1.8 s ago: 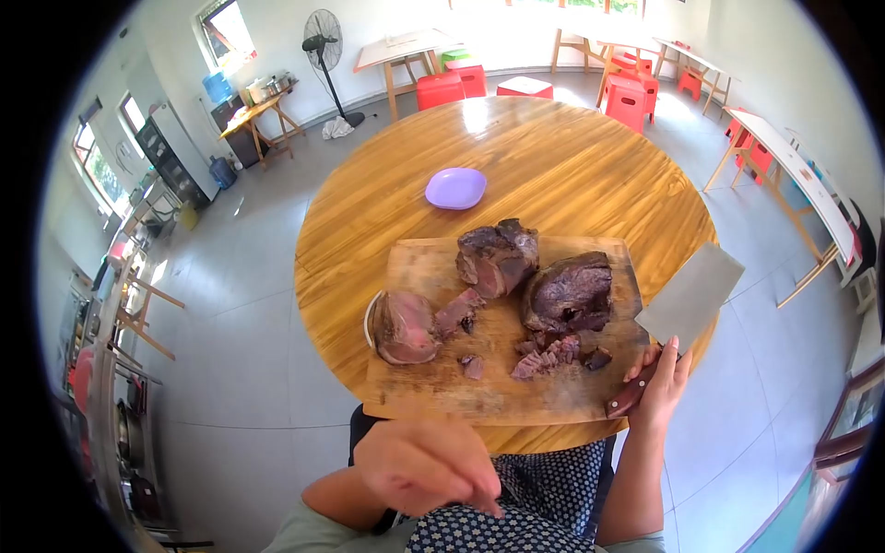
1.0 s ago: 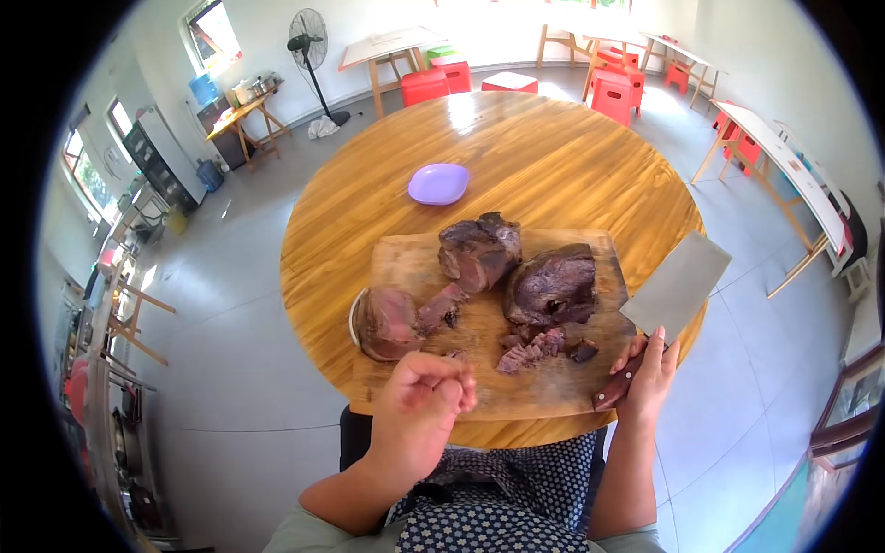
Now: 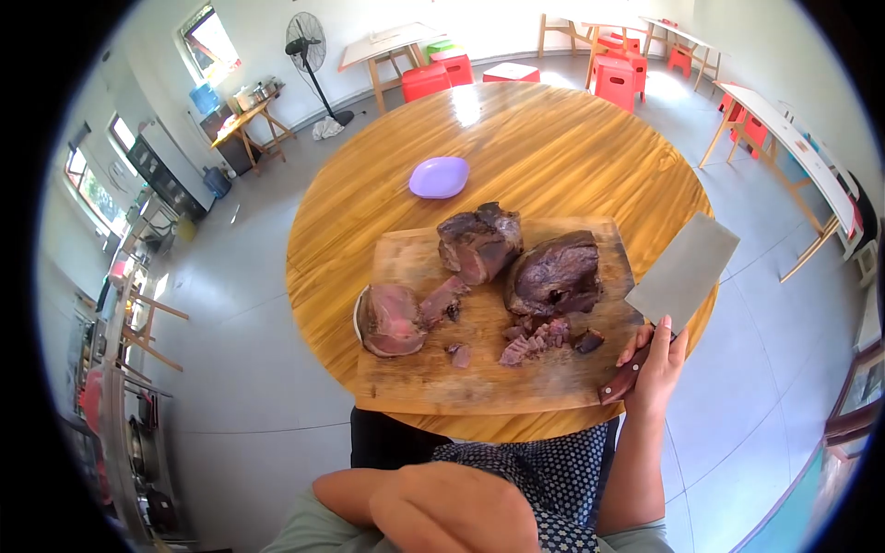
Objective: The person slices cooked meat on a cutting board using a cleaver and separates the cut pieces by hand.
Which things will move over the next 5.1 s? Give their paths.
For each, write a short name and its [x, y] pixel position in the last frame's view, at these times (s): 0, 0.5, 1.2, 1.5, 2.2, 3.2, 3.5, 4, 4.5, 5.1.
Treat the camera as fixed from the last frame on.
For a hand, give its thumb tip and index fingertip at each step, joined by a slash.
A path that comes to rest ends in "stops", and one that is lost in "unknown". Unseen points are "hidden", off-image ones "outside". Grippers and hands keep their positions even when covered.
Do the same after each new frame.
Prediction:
small dark meat piece: [588, 341] [588, 341] [588, 341] [588, 341] [590, 343] [492, 395] [493, 390] [495, 399] [461, 367] [460, 369]
bunch of small meat slices: [520, 350] [520, 350] [527, 346] [519, 333] [499, 322] stops
left hand: outside [463, 355]/[459, 346] [524, 369]/[522, 340] [521, 353]/[525, 325] [591, 358]/[592, 338] [474, 395]/[474, 408] [477, 400]/[484, 403] [485, 409]/[485, 415] [467, 374]/[456, 358] [414, 343]/[364, 281]

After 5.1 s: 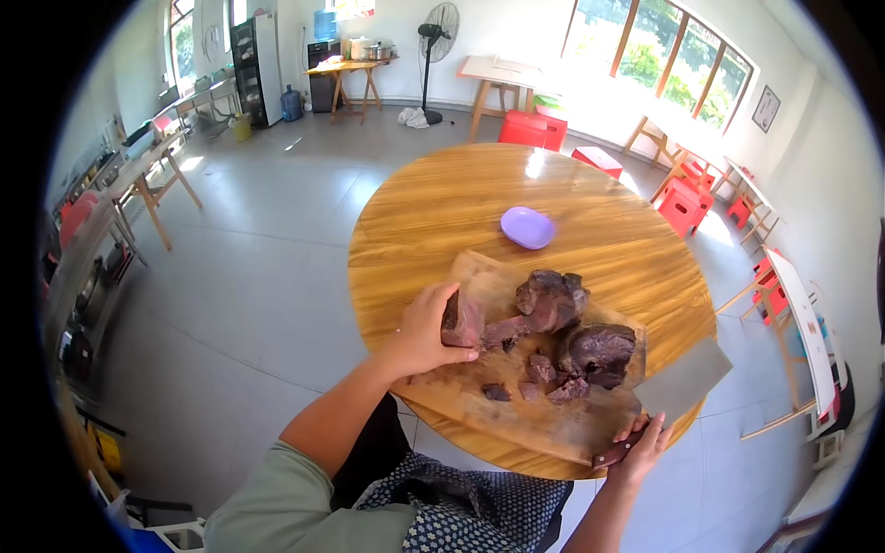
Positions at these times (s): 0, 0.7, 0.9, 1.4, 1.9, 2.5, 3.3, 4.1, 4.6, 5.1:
cleaver with wooden handle: [669, 390] [671, 396] [673, 397] [673, 396] [673, 397] [673, 394] [669, 392] [671, 392] [671, 393] [578, 435]
large pink-faced meat chunk: [463, 321] [451, 310] [451, 310] [451, 310] [451, 310] [451, 310] [461, 323] [488, 299] stops
long strip of meat: [507, 329] [524, 332] [528, 321] [540, 329] [539, 330] [509, 351] stops
left hand: [476, 355]/[457, 284] [500, 338]/[514, 323] [519, 336]/[531, 314] [536, 333]/[548, 321] [539, 341]/[551, 319] [510, 385]/[523, 335] [451, 351]/[434, 306] [502, 371]/[507, 353] [499, 408]/[498, 389] [492, 413]/[503, 401]
right hand: [664, 415]/[658, 413] [659, 414]/[655, 413] [660, 414]/[656, 412] [659, 415]/[655, 414] [662, 415]/[657, 412] [661, 414]/[655, 413] [661, 414]/[654, 416] [662, 413]/[656, 411] [661, 413]/[656, 410] [585, 468]/[597, 461]

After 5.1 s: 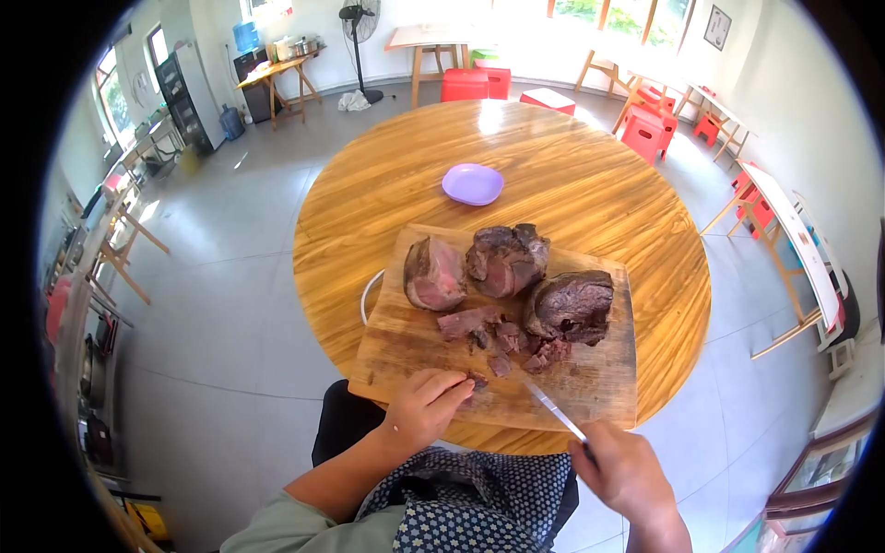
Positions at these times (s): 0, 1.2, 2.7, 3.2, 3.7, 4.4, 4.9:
cleaver with wooden handle: [557, 412] [485, 378] [619, 342] stops
thin meat slice: hidden hidden [449, 352] [427, 361] [424, 359] [446, 368] [444, 367]
left hand: [462, 399]/[469, 386] [458, 399]/[468, 383] [471, 352]/[468, 347] [432, 366]/[429, 353] [418, 359]/[418, 350] [439, 360]/[438, 351] [474, 399]/[471, 379]
right hand: [572, 448]/[584, 439] [551, 423]/[554, 412] [611, 388]/[609, 374] stops

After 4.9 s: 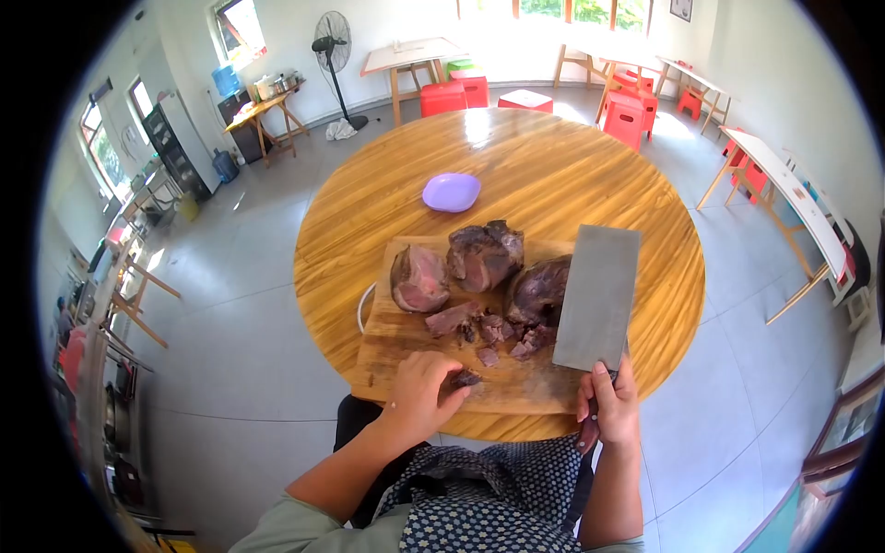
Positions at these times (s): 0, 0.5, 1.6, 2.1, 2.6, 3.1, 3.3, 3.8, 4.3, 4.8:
left hand: [463, 389]/[457, 369] [431, 367]/[423, 352] [429, 373]/[422, 365] outside [456, 390]/[446, 367] [473, 386]/[465, 372] [461, 383]/[450, 365] [405, 331]/[396, 314] [437, 363]/[432, 347] [448, 338]/[440, 314]
right hand: [599, 365]/[595, 349] [598, 376]/[598, 371] [600, 371]/[593, 370] [613, 363]/[608, 356] [607, 366]/[599, 362] [601, 367]/[597, 367] [601, 368]/[597, 365] [605, 367]/[598, 354] [604, 366]/[597, 358] [606, 364]/[596, 361]

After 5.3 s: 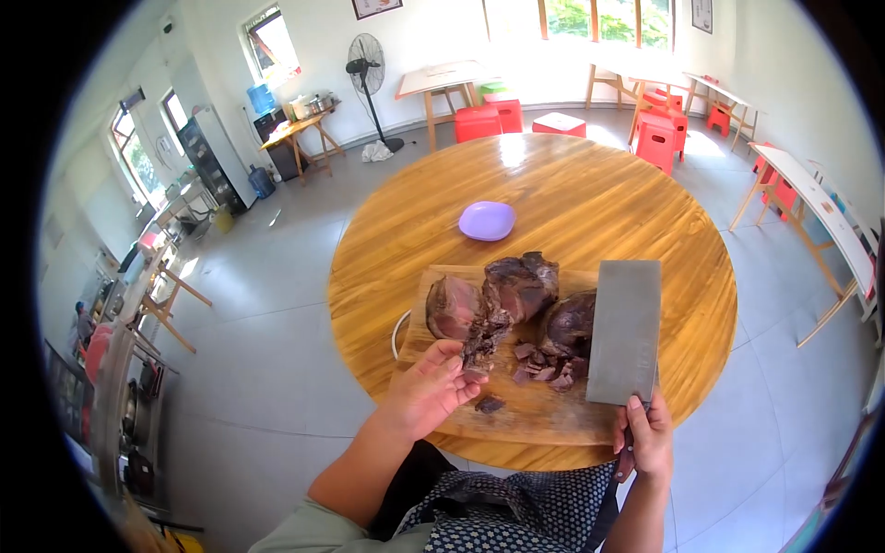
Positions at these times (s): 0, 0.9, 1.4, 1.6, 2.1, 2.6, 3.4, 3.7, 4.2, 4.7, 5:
cleaver with wooden handle: [625, 351] [625, 352] [622, 350] [627, 349] [605, 345] [248, 360] [229, 366] [266, 350] [263, 332] [330, 314] [535, 304]
long strip of meat: [483, 343] [488, 335] [500, 358] stops
left hand: [451, 364]/[460, 346] [455, 369]/[463, 344] [368, 355]/[392, 298] [302, 402]/[295, 325] [209, 397]/[234, 347] [203, 441]/[219, 388] [214, 460]/[232, 428] [222, 445]/[234, 417] [238, 418]/[223, 390] [258, 378]/[245, 373] [262, 402]/[245, 392]
right hand: [631, 399]/[628, 393] [633, 400]/[626, 395] [638, 396]/[632, 390] [634, 398]/[631, 385] [625, 401]/[619, 415] [273, 426]/[276, 385] [247, 402]/[237, 358] [263, 378]/[270, 350] [284, 387]/[286, 344] [347, 381]/[362, 332] [531, 377]/[561, 331]

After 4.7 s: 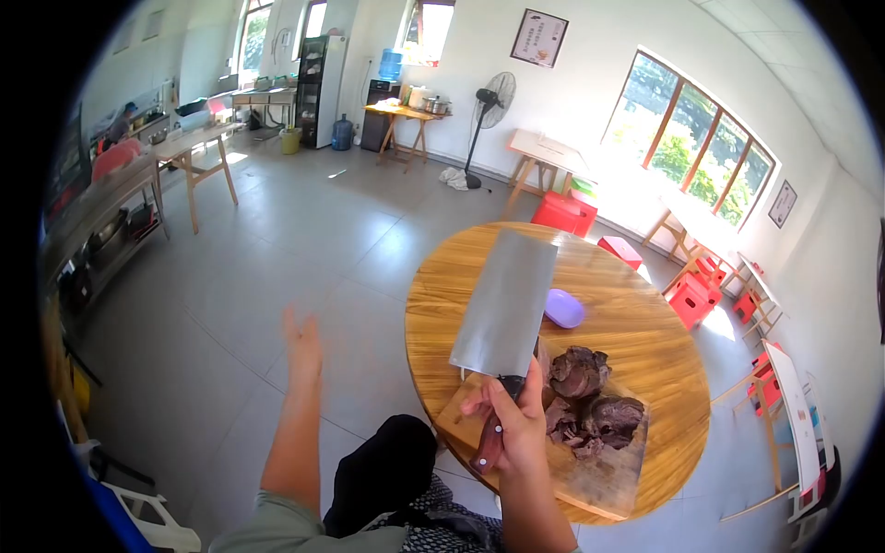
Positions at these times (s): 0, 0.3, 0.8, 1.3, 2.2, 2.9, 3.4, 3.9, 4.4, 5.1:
cleaver with wooden handle: [502, 325] [629, 387] [666, 464] [670, 466] [669, 460] [670, 461] [668, 459] [698, 426] [664, 445] [663, 444]
left hand: [310, 318]/[292, 304] [311, 345]/[297, 324] [496, 381]/[491, 351] [495, 380]/[488, 351] [501, 385]/[499, 353] [508, 402]/[514, 384] [537, 447]/[540, 436] [537, 450]/[542, 436] [551, 424]/[551, 402] [530, 393]/[537, 390]
right hand: [494, 383]/[513, 350] [609, 431]/[631, 410] [655, 473]/[665, 470] [650, 473]/[668, 471] [651, 473]/[670, 470] [649, 475]/[666, 473] [658, 473]/[666, 467] [665, 460]/[677, 450] [649, 467]/[646, 472] [649, 466]/[645, 472]

